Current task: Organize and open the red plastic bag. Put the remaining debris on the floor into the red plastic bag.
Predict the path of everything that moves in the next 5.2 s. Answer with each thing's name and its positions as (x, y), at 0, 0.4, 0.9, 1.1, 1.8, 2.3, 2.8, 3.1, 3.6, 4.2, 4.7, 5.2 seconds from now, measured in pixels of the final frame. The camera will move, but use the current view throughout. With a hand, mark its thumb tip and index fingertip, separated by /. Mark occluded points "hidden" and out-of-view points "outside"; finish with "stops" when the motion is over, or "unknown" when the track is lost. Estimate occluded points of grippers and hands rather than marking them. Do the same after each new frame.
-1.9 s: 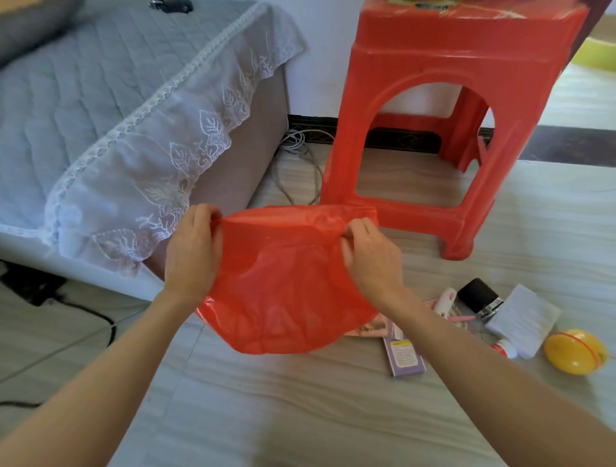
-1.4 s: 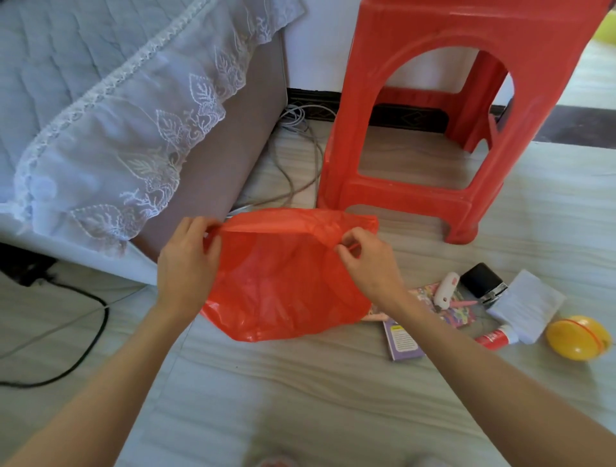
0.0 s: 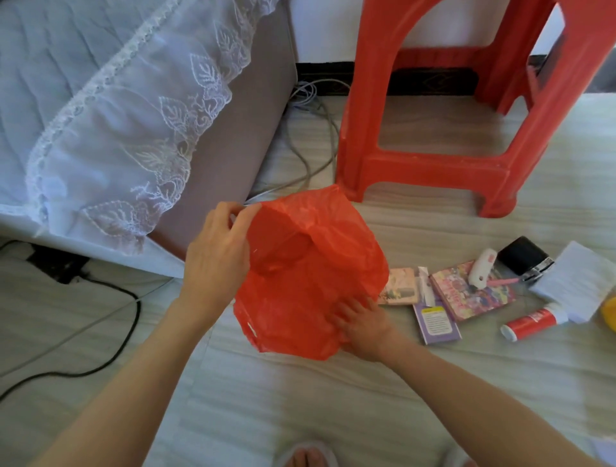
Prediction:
red plastic bag: (308, 274) (327, 284) (305, 290) stops
peach printed box: (398, 286) (398, 286) (398, 286) (405, 284) (408, 349) (344, 335) (297, 299) (298, 308) stops
purple box: (435, 318) (435, 318) (435, 318) (436, 319) (490, 369) (422, 358) (347, 305) (370, 307) stops
colorful card pack with white cutter: (472, 287) (472, 287) (472, 287) (472, 287) (472, 287) (472, 287) (472, 287) (472, 287) (472, 287) (514, 294) (461, 308) (427, 357)
white box with fine print: (576, 281) (576, 281) (576, 281) (576, 281) (576, 281) (576, 281) (576, 281) (576, 281) (576, 281) (577, 281) (550, 308) (504, 339)
left hand: (238, 236)/(255, 205) (299, 269)/(316, 244) (403, 326)/(420, 299) (400, 318)/(420, 287) (421, 358)/(435, 343) (352, 376)/(344, 335) (318, 336)/(315, 296) (368, 380)/(370, 345) (474, 315)/(465, 284) (506, 329)/(502, 272) (446, 334)/(460, 297) (424, 403)/(415, 348)
right hand: (351, 382)/(343, 342) (394, 346)/(384, 307) (432, 340)/(455, 326) (422, 340)/(452, 331) (494, 401)/(503, 377) (427, 392)/(432, 359) (344, 327)/(362, 288) (426, 362)/(435, 332) (555, 328)/(563, 314) (549, 318)/(572, 291) (502, 313)/(563, 306) (474, 361)/(512, 328)

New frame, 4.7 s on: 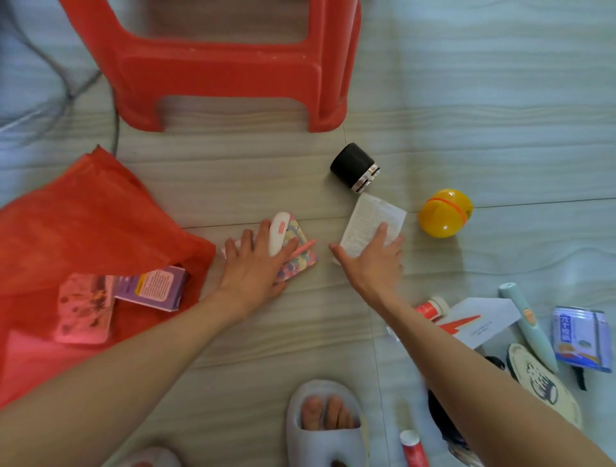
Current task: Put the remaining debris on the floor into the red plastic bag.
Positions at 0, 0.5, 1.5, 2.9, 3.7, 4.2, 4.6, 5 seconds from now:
red plastic bag: (87, 265) (87, 265) (87, 265) (102, 228) (241, 239) (253, 274) stops
colorful card pack with white cutter: (289, 250) (252, 318) (100, 318) (238, 247) stops
white box with fine print: (372, 227) (325, 275) (159, 357) (176, 227) stops
left hand: (283, 279)/(292, 234) (247, 375)/(238, 314) (43, 402)/(50, 362) outside (57, 271)/(24, 206) unknown
right hand: (333, 243)/(386, 221) (301, 307)/(337, 259) (153, 421)/(181, 325) (193, 112)/(193, 173) (392, 243)/(389, 228) unknown

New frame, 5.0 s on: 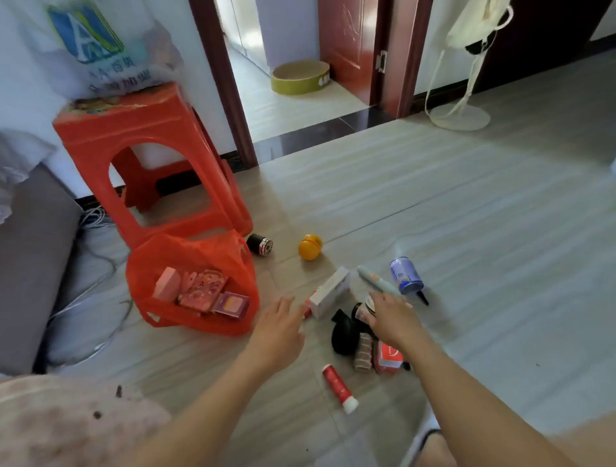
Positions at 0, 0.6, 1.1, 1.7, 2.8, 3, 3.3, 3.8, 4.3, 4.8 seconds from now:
red glue stick: (307, 310) (307, 310) (307, 310) (307, 310) (307, 310) (307, 310) (313, 298) (283, 324) (203, 316) (241, 287)
red glue stick: (340, 388) (340, 388) (339, 395) (208, 309) (240, 289) stops
black round pouch: (345, 336) (345, 336) (343, 345) (258, 311) hidden hidden hidden hidden hidden (287, 270)
white box with red stripe: (329, 292) (329, 292) (329, 292) (329, 292) (329, 292) (329, 292) (327, 300) (315, 307) (236, 318) (225, 283)
left hand: (301, 329)/(306, 298) (317, 372)/(329, 344) (318, 401)/(322, 391) (212, 321)/(212, 327) (280, 354)/(283, 326) (289, 342)/(295, 308) (298, 319)/(301, 299) (282, 328)/(284, 331) (201, 322)/(204, 326) (197, 307)/(196, 304)
right hand: (361, 311)/(369, 291) (353, 340)/(350, 316) (345, 355)/(333, 327) (250, 295)/(260, 304) (317, 313)/(325, 299) (333, 306)/(329, 282) (345, 304)/(333, 285) (326, 311)/(322, 296) (235, 304)/(239, 313) (220, 290)/(220, 285)

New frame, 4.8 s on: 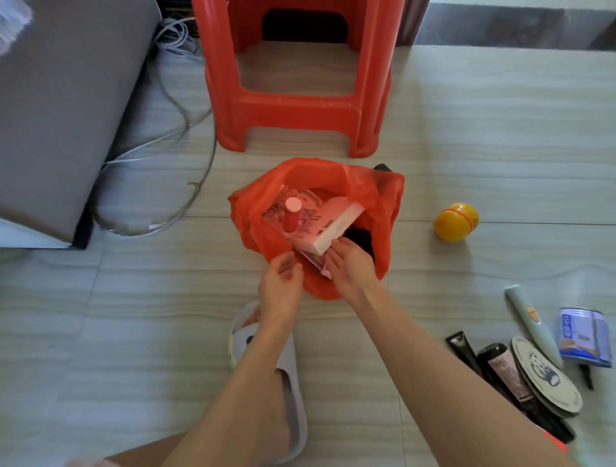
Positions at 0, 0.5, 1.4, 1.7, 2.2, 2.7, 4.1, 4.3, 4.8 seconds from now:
red plastic bag: (318, 223) (315, 228) (390, 246) (397, 262) (390, 256) (403, 267) (398, 275) stops
white box with red stripe: (327, 225) (406, 264) stops
beige hair claw clip: (493, 424) (493, 424) (493, 424) (493, 424) (493, 424) (493, 424) (453, 398) (409, 362) (358, 252)
round printed coaster with black back: (546, 375) (546, 375) (546, 375) (546, 375) (546, 375) (546, 375) (547, 356) (504, 387) (392, 256)
left hand: (295, 261)/(292, 250) (283, 263)/(279, 271) (297, 270)/(290, 266) (347, 249)/(342, 216) (424, 192)/(425, 189) (424, 221)/(445, 183) (510, 448)/(482, 367) (453, 415)/(434, 339) (366, 292)/(377, 225)
right hand: (329, 245)/(327, 234) (387, 255)/(418, 238) (529, 248)/(525, 258) (516, 257)/(514, 264) (517, 269)/(521, 276) (536, 286)/(528, 287) (577, 389)/(580, 388) (553, 389)/(543, 390) (422, 281)/(420, 266)

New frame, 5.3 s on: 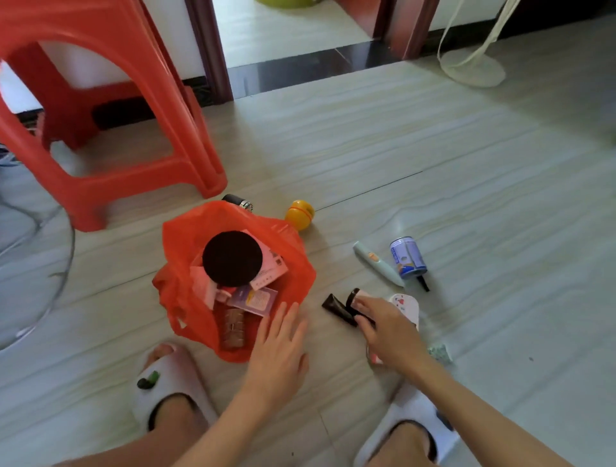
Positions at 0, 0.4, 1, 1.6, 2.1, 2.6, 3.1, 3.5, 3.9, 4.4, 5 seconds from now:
small black tube: (339, 309) (339, 309) (342, 328) (262, 335) (195, 263) hidden hidden hidden hidden hidden hidden
brown bottle with pink label: (362, 302) (373, 308) (376, 307) (317, 329) (229, 261) (208, 257) (197, 250) stops
red box with white circle logo: (375, 356) (375, 356) (375, 356) (375, 356) (375, 356) (375, 356) (375, 356) (375, 356) (375, 356) (387, 340) (268, 300)
green patterned cream tube: (439, 354) (439, 354) (439, 354) (439, 354) (439, 354) (439, 354) (439, 354) (439, 354) (439, 354) (422, 353) (343, 271)
left hand: (301, 364)/(303, 325) (324, 387)/(339, 341) (332, 328)/(334, 331) (260, 339)/(266, 341) (199, 274)/(187, 261) (150, 252)/(147, 229) (206, 293)/(198, 263) (347, 340)/(356, 300) (374, 397)/(392, 343) (394, 351)/(391, 316) (286, 317)/(252, 283)
right hand: (354, 313)/(352, 295) (400, 321)/(402, 307) (390, 322)/(399, 314) (327, 313)/(334, 326) (231, 272)/(233, 271) (198, 260)/(218, 256) (234, 288)/(250, 259) (415, 294)/(413, 256) (434, 326)/(426, 310) (434, 352)/(434, 342) (357, 265)/(354, 261)

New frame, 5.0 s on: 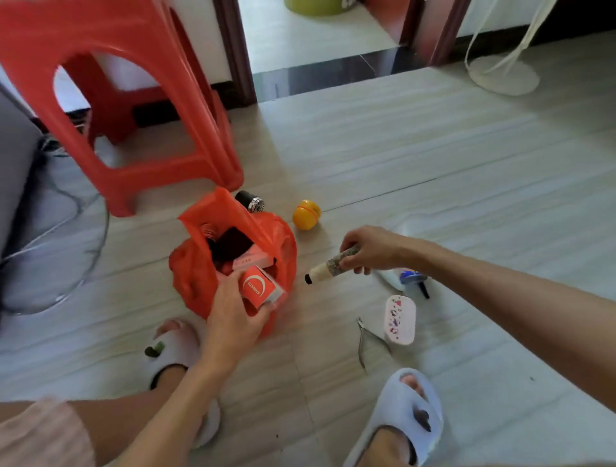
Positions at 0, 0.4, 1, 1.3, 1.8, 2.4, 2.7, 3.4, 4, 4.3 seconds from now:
red box with white circle logo: (261, 288) (221, 264) (223, 232) (216, 231) stops
green patterned cream tube: (330, 267) (249, 251) (236, 229) (236, 229) hidden hidden hidden hidden hidden hidden
metal cuticle nippers: (368, 339) (368, 339) (368, 339) (368, 339) (368, 339) (368, 339) (371, 342) (372, 347) (295, 278) (213, 257)
pink cartoon case: (399, 320) (399, 320) (399, 320) (399, 320) (399, 320) (399, 320) (399, 316) (410, 322) (345, 266) (254, 257)
left hand: (274, 304)/(246, 270) (226, 279)/(206, 248) (210, 248)/(210, 214) (185, 230)/(194, 200) (191, 237)/(200, 205) (337, 342)/(363, 313) (357, 338)/(363, 337) (361, 352)/(363, 338) (292, 293)/(293, 279) (212, 264)/(209, 256)
right hand: (342, 262)/(341, 259) (244, 248)/(246, 261) (260, 237)/(258, 215) (273, 203)/(272, 205) (305, 230)/(300, 209) (400, 306)/(418, 296) (384, 320)/(415, 308) (404, 335)/(426, 314) (345, 278)/(351, 252) (257, 273)/(263, 246)

